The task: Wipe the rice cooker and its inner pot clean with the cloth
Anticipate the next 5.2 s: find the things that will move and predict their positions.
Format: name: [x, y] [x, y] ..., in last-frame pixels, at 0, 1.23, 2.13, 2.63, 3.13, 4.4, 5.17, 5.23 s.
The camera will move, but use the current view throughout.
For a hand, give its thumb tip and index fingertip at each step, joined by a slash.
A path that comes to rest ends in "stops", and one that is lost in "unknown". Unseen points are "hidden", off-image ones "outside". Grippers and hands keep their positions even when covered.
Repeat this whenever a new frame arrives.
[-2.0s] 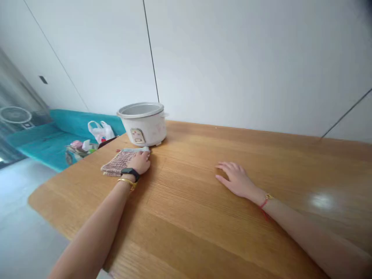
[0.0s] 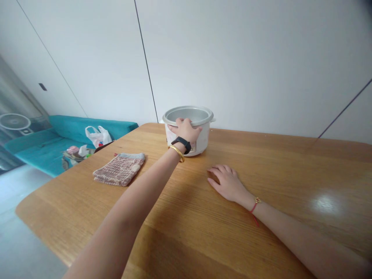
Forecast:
metal inner pot: [188, 115] [189, 116] [189, 116] [190, 79] [169, 130] [167, 156] [183, 164] [183, 164]
checkered cloth: [120, 169] [191, 182] [206, 185] [206, 185] [206, 185] [223, 154] [171, 189] [170, 188]
left hand: [201, 127]/[193, 126] [184, 172]/[185, 173] [175, 119]/[170, 118] [169, 103]/[145, 80] unknown
right hand: [210, 178]/[208, 171] [205, 186]/[201, 179] [204, 117]/[204, 115] [211, 105]/[221, 81] [212, 161]/[226, 126] [223, 155]/[223, 145] [163, 187]/[150, 182] [160, 183]/[147, 175]

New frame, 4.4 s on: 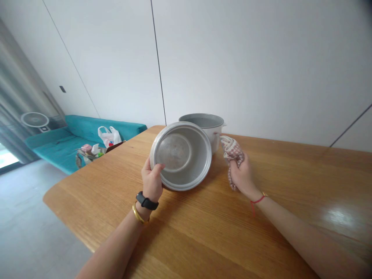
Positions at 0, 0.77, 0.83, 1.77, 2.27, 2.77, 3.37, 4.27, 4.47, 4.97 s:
metal inner pot: [181, 156] [197, 164] [197, 164] [193, 161] [201, 166] [195, 164] [196, 163] [210, 157] [210, 162] [200, 164]
checkered cloth: [232, 157] [184, 186] [184, 185] [209, 131] [184, 164] [202, 161] [203, 148] [244, 134] [245, 131] [225, 135]
left hand: [164, 163]/[161, 155] [180, 169]/[177, 157] [179, 166]/[177, 157] [172, 172]/[166, 154] [179, 177]/[174, 158] [177, 175]/[171, 156] [177, 170]/[171, 154] [196, 200]/[185, 160] [189, 186]/[189, 179] [178, 171]/[170, 184]
right hand: [232, 158]/[232, 148] [177, 184]/[165, 179] [175, 180]/[163, 172] [210, 145]/[202, 129] [183, 169]/[175, 162] [201, 165]/[200, 158] [207, 157]/[199, 152] [232, 142]/[234, 130] [234, 142]/[236, 129] [225, 134]/[224, 137]

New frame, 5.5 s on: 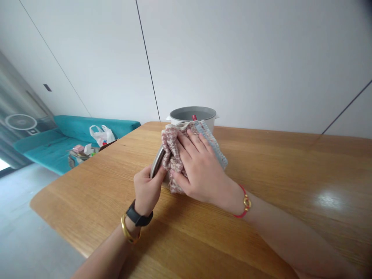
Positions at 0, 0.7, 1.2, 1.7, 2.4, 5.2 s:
white rice cooker body: [195, 116] [195, 116] [195, 116] [195, 116] [195, 116] [190, 129]
metal inner pot: [185, 157] [177, 151] [166, 155] [165, 135] [175, 147] [251, 135]
checkered cloth: [186, 151] [214, 133] [182, 149] [170, 151] [211, 151] [190, 211]
left hand: [167, 166]/[161, 180] [141, 154]/[154, 147] [151, 154]/[160, 146] [140, 151]/[154, 144] unknown
right hand: [174, 168]/[171, 138] [206, 123]/[198, 123] [173, 164]/[167, 131] [161, 185]/[144, 180] [209, 117]/[192, 122] [191, 137]/[192, 132]

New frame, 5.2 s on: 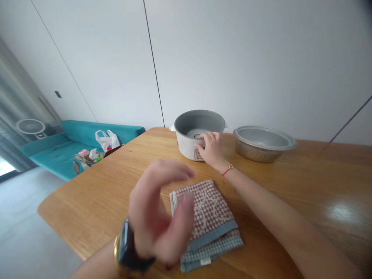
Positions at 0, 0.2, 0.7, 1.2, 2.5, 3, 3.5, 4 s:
white rice cooker body: [198, 135] [198, 137] [191, 137] [194, 140] [199, 145] [197, 146] [195, 144] hidden
checkered cloth: [205, 221] [205, 221] [205, 221] [188, 190] [202, 160] [218, 130] [205, 164] [194, 159]
left hand: [187, 192]/[184, 167] [178, 129]/[170, 128] [169, 135]/[163, 127] [171, 138]/[164, 127] [186, 143]/[180, 129] [182, 140]/[177, 126] [174, 130]/[167, 120] unknown
right hand: [198, 143]/[199, 138] [198, 154]/[199, 151] [179, 200]/[182, 171] [201, 192]/[183, 189] [193, 167]/[183, 160] [210, 148]/[209, 149] [194, 181]/[185, 168] [172, 161]/[175, 153]

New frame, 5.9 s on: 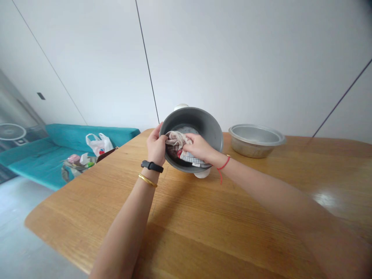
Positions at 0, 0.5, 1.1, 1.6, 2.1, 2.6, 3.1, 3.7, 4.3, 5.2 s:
white rice cooker body: [191, 136] [190, 138] [192, 139] [192, 139] [189, 133] [196, 146] [197, 145] [195, 144] [194, 143] [194, 148]
checkered cloth: [185, 148] [182, 143] [178, 155] [218, 132] [216, 151] [218, 123] [212, 148] [184, 149] [222, 137] [224, 152]
left hand: [168, 137]/[166, 121] [168, 139]/[165, 122] [171, 140]/[167, 123] [175, 140]/[170, 122] [173, 133]/[166, 122] [178, 129]/[182, 134] [169, 132]/[176, 133] unknown
right hand: [185, 147]/[177, 141] [176, 152]/[170, 154] [181, 160]/[179, 161] [216, 144]/[208, 140] [210, 148]/[215, 137] [213, 122]/[215, 119] [207, 169]/[205, 149] [174, 169]/[165, 158] [216, 140]/[215, 136] [216, 165]/[213, 155]

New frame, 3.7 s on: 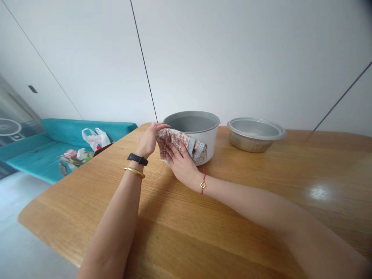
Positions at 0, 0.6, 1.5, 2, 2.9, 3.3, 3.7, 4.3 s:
checkered cloth: [180, 144] [220, 131] [222, 147] [210, 137] [217, 137] [217, 141] [218, 144] [219, 151]
right hand: [170, 164]/[160, 153] [213, 134]/[212, 131] [213, 160]/[210, 150] [207, 136]/[205, 137] [214, 131]/[213, 131] [215, 136]/[213, 134] unknown

